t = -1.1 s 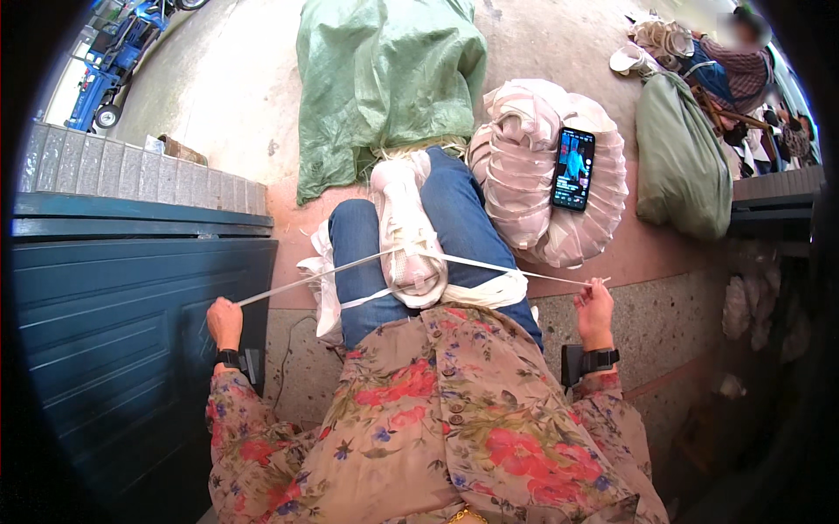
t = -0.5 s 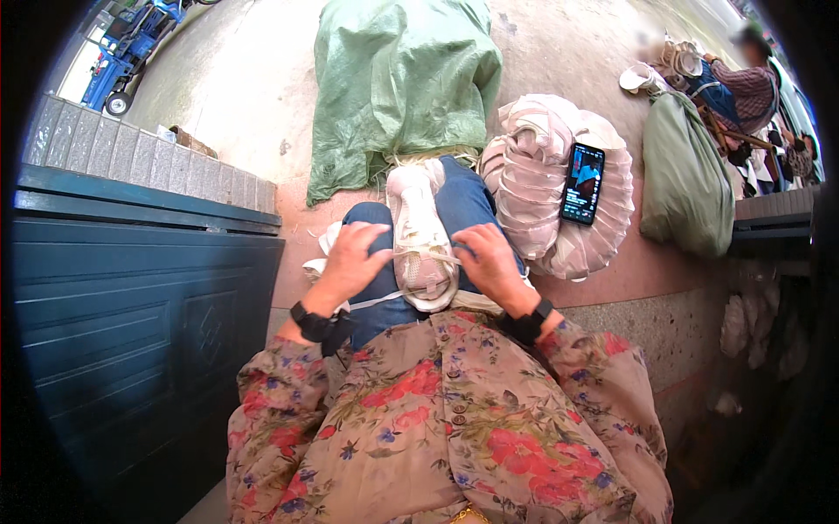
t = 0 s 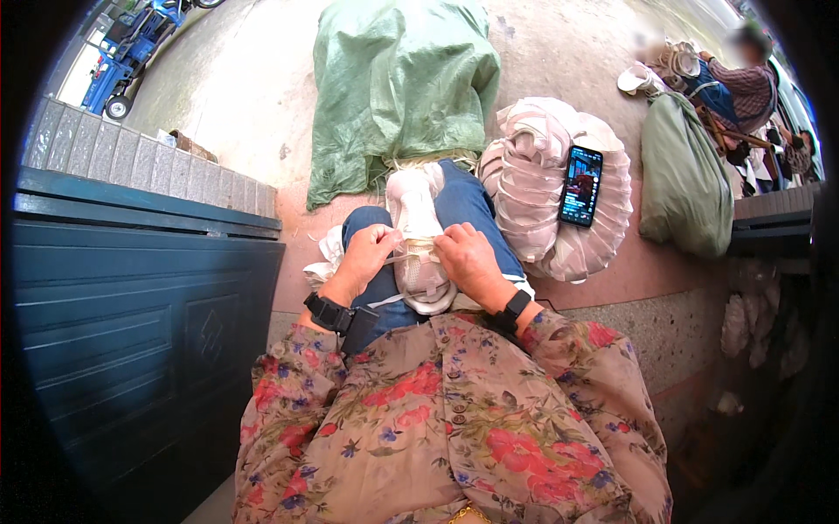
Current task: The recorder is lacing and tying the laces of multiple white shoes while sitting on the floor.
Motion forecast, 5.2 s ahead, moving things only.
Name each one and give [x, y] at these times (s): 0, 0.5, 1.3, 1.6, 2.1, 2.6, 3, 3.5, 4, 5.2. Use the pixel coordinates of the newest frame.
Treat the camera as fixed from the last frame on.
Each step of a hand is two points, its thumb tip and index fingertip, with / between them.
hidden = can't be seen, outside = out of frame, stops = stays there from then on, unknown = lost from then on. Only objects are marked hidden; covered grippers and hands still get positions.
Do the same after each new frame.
white shoelace: [418, 249] [413, 241] [422, 254] [422, 255] [403, 253] [430, 247] [439, 239] [426, 239] [414, 241] [420, 257]
left hand: [397, 235]/[399, 241] [388, 261]/[385, 240] [386, 281]/[384, 284] [370, 289]/[368, 291] [381, 266]/[377, 264] [421, 253]/[421, 248] [435, 245]/[430, 247] [422, 245]/[420, 241] [397, 257]/[392, 252] [392, 242]/[387, 239]
right hand: [442, 254]/[438, 246] [435, 231]/[431, 223] [431, 229]/[433, 225] [448, 232]/[448, 226] [427, 258]/[419, 248] [439, 250]/[436, 239] [440, 234]/[436, 227] [426, 243]/[421, 239] [428, 245]/[424, 236] [447, 268]/[452, 264]

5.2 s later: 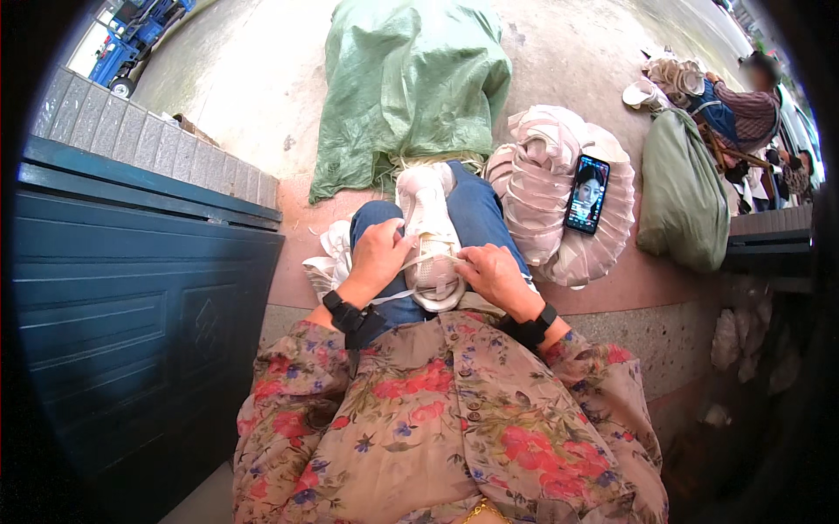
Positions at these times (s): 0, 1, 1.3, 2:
left hand: [407, 237]/[401, 233] [412, 252]/[405, 249] [413, 272]/[405, 272] [423, 251]/[417, 250]
right hand: [460, 267]/[465, 263] [511, 275]/[515, 267] [490, 274]/[487, 258] [464, 263]/[470, 267]

